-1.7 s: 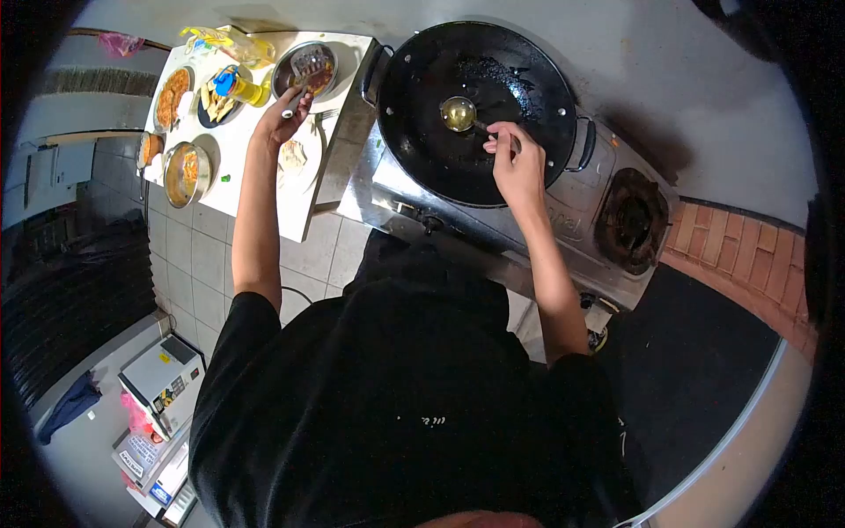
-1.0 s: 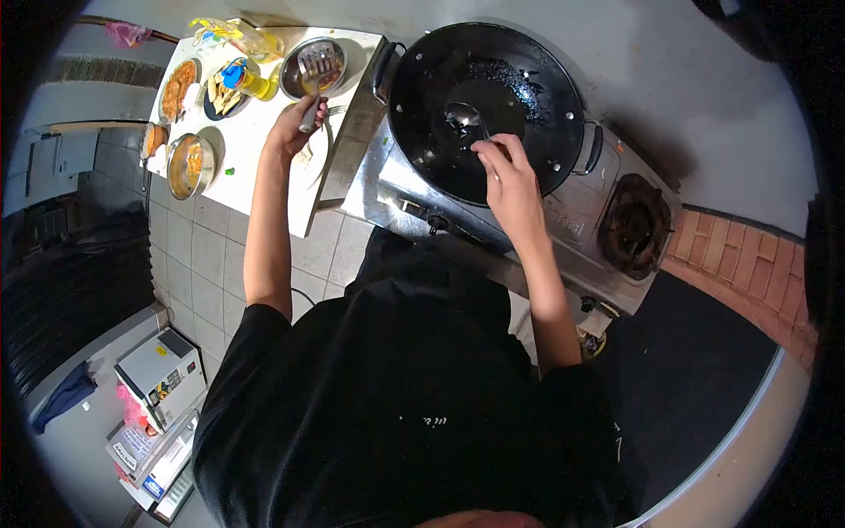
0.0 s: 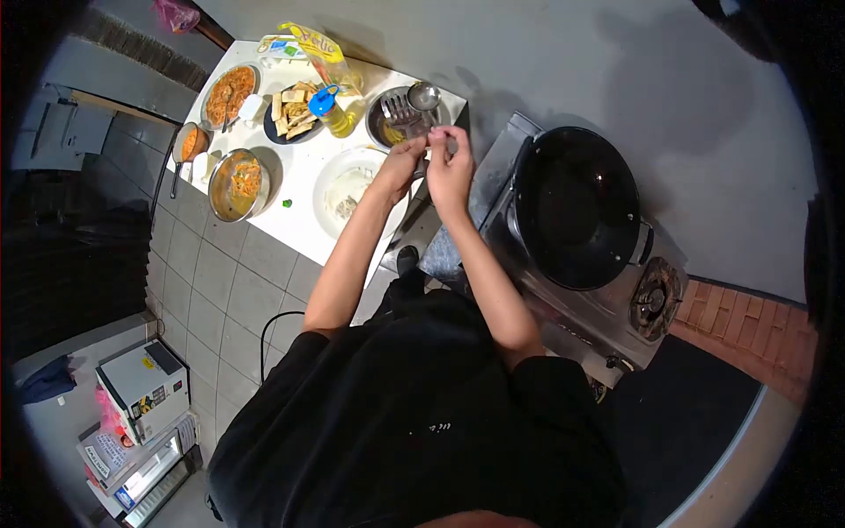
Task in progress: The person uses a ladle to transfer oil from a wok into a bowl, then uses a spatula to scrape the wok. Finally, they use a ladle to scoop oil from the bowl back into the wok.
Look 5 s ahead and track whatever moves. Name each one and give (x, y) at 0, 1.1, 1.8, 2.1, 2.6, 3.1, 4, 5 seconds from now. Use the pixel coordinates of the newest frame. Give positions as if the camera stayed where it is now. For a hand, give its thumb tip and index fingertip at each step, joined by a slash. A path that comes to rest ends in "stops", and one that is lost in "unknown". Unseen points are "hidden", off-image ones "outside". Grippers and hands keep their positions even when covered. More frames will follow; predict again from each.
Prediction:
small steel ladle: (429, 114) (426, 113) (426, 115) (416, 116) (381, 117) (374, 129) (413, 154) (422, 172)
slotted metal spatula: (405, 127) (402, 117) (415, 111) (400, 118) (423, 128) (436, 124) (607, 279) (597, 247)
left hand: (423, 138)/(436, 143) (415, 127)/(423, 135) (418, 133)/(431, 136) (412, 131)/(420, 139) (377, 136)/(380, 143) (370, 149)/(373, 155) (411, 174)/(413, 180) (417, 195)/(420, 201)
right hand: (435, 131)/(439, 129) (406, 162)/(426, 141) (422, 144)/(416, 142) (418, 148)/(418, 148) (433, 161)/(438, 153) (455, 165)/(451, 156) (613, 315)/(615, 294) (596, 287)/(603, 263)

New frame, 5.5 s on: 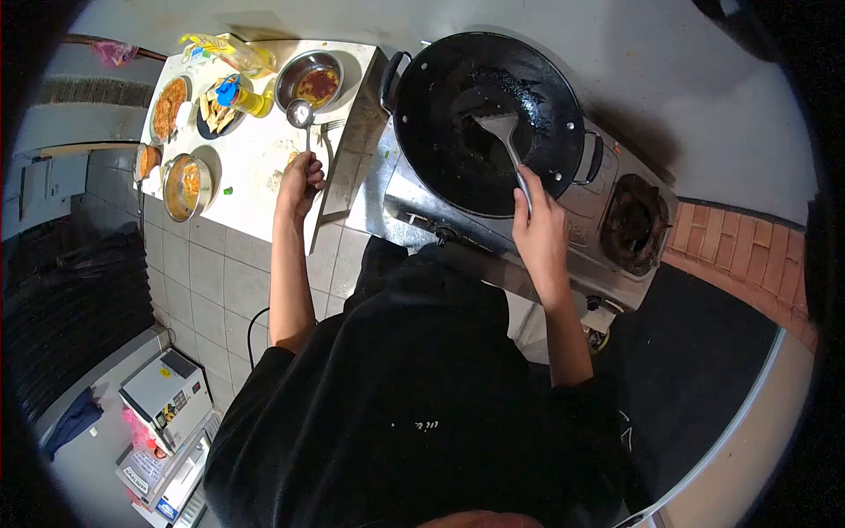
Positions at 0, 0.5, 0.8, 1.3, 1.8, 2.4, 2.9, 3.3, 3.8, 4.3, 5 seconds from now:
black two-handled wok: (488, 124) (488, 124) (488, 124) (488, 124) (488, 124) (488, 124) (488, 124) (490, 124) (488, 122) (427, 102) (363, 89)
small steel ladle: (306, 131) (304, 121) (301, 104) (318, 98) stops
slotted metal spatula: (511, 150) (520, 167) (516, 176) (512, 177) (509, 174) (511, 179) (519, 178) (543, 155) (545, 119) (455, 66) (354, 49)
white plate with floured food: (289, 173) (289, 173) (289, 173) (289, 173) (287, 168) (271, 195) stops
left hand: (309, 151)/(313, 159) (309, 152)/(313, 159) (305, 119)/(306, 123) (299, 107)/(318, 124) (286, 207)/(294, 209) (265, 237)/(267, 237) (373, 70)/(363, 69) (398, 70)/(383, 75) (385, 87)/(372, 95) (302, 95)/(305, 104) (265, 110)/(273, 120)
right hand: (521, 192)/(525, 168) (529, 216)/(536, 191) (526, 226)/(532, 200) (520, 228)/(534, 204) (522, 222)/(542, 198) (520, 226)/(536, 205) (538, 223)/(550, 212) (580, 187)/(588, 174) (575, 147)/(583, 138) (512, 75)/(524, 68) (392, 37)/(411, 34)

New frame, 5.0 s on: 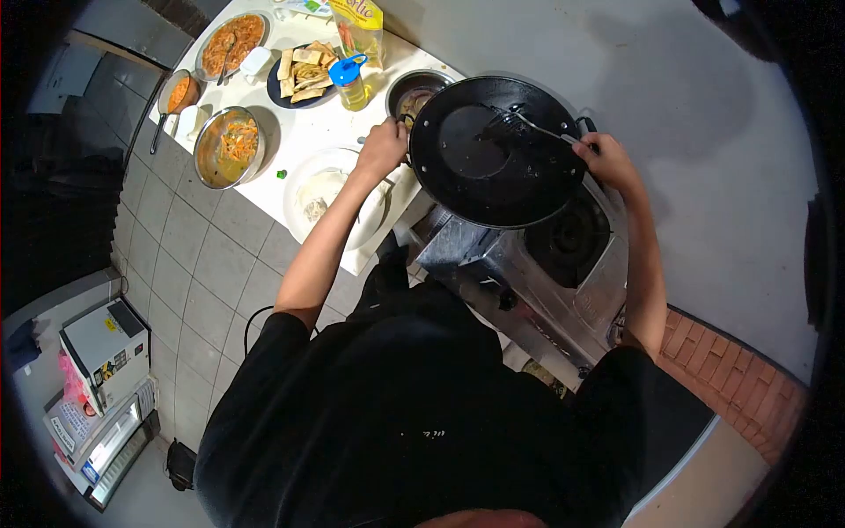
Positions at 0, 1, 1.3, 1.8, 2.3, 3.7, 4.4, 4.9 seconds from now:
black two-handled wok: (498, 152) (480, 125) (478, 117) (475, 103) (474, 99) (490, 109) (498, 125) (527, 154)
slotted metal spatula: (531, 125) (499, 86) (492, 76) (473, 56) (463, 45) (474, 63) (491, 71) (574, 117)
left hand: (403, 122)/(398, 134) (383, 115)/(381, 130) (381, 113)/(379, 130) (382, 117)/(383, 135) (387, 123)/(390, 138) (405, 141)/(407, 154) (402, 141)/(401, 157) (419, 124)/(405, 129)
right hand: (576, 145)/(585, 148) (530, 83)/(549, 89) (521, 66)/(541, 73) (510, 39)/(523, 42) (494, 29)/(505, 29) (501, 50)/(506, 40) (533, 70)/(538, 63) (618, 163)/(621, 168)

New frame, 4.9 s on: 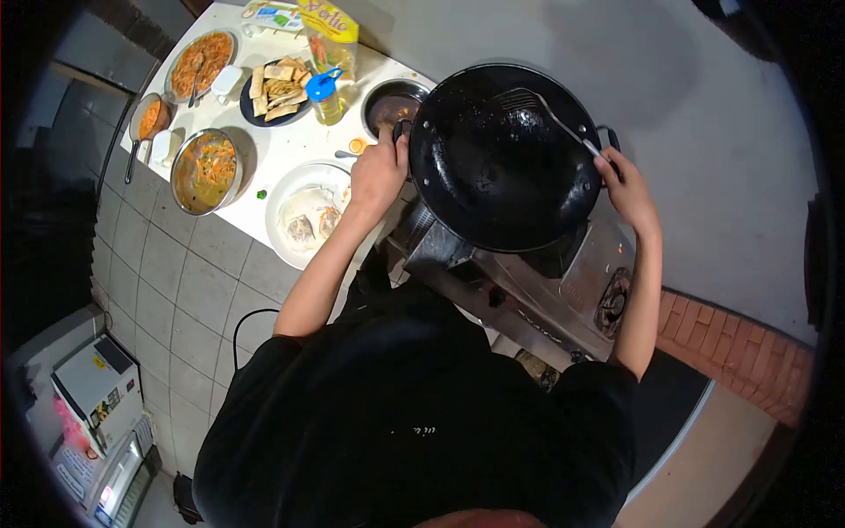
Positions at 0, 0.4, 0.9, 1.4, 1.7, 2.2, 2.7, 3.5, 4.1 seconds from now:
black two-handled wok: (506, 157) (571, 257) stops
slotted metal spatula: (552, 120) (609, 242) (633, 283) (595, 292) (592, 261) (579, 284) (579, 312) (577, 293) (584, 312)
left hand: (404, 138)/(389, 143) (526, 195)/(507, 192) (545, 205)/(526, 199) stops
right hand: (596, 160)/(598, 165) (623, 283)/(619, 282) (635, 312)/(637, 307) (595, 329)/(603, 303) (589, 303)/(598, 276) (576, 326)/(584, 300) (579, 349)/(583, 329) (572, 331)/(574, 313) (581, 344)/(586, 326)

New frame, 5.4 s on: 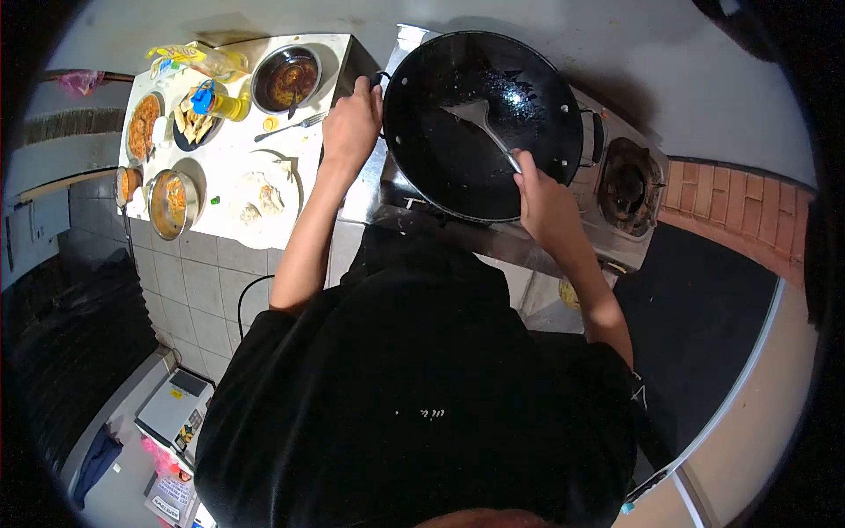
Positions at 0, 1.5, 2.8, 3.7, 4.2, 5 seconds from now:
slotted metal spatula: (490, 132) (500, 134) (495, 111) (498, 108) (486, 88) (543, 54)
left hand: (379, 89)/(365, 95) (379, 87)/(366, 92) (370, 89)/(360, 99) (370, 91)/(358, 98) (364, 98)/(353, 104) (363, 97)/(354, 102)
right hand: (519, 180)/(518, 156) (540, 176)/(549, 173) (539, 149)/(545, 143) (545, 144)/(550, 136) (537, 123)/(542, 121) (615, 86)/(610, 70)

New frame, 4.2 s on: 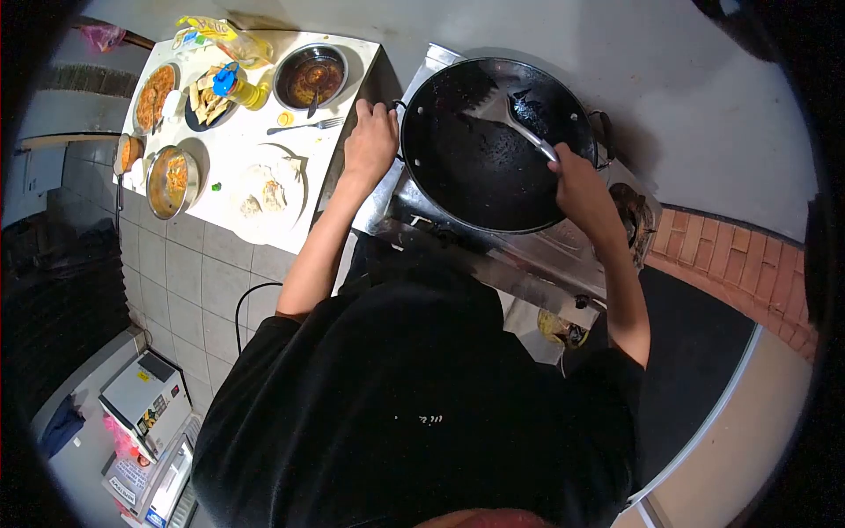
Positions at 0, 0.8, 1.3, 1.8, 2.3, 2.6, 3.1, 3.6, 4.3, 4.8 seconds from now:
black two-handled wok: (499, 145) (498, 145) (497, 140) (474, 129) (443, 100) (387, 62) (342, 40) (317, 38) (258, 34) (313, 28)
slotted metal spatula: (514, 124) (573, 103) (550, 93) (534, 100) (455, 48) (381, 4) outside outside (135, 54) outside
left hand: (396, 112)/(382, 116) (394, 111)/(383, 114) (388, 113)/(379, 119) (376, 112)/(368, 119) (345, 108)/(347, 119) (302, 92)/(309, 103) (288, 97)/(300, 108) (286, 97)/(300, 109) (298, 95)/(315, 101) (282, 97)/(298, 109)
right hand: (555, 164)/(559, 163) (632, 142)/(630, 127) (608, 124)/(606, 114) (562, 112)/(556, 100) (514, 47)/(513, 41) outside outside outside (135, 30)/(128, 28) outside

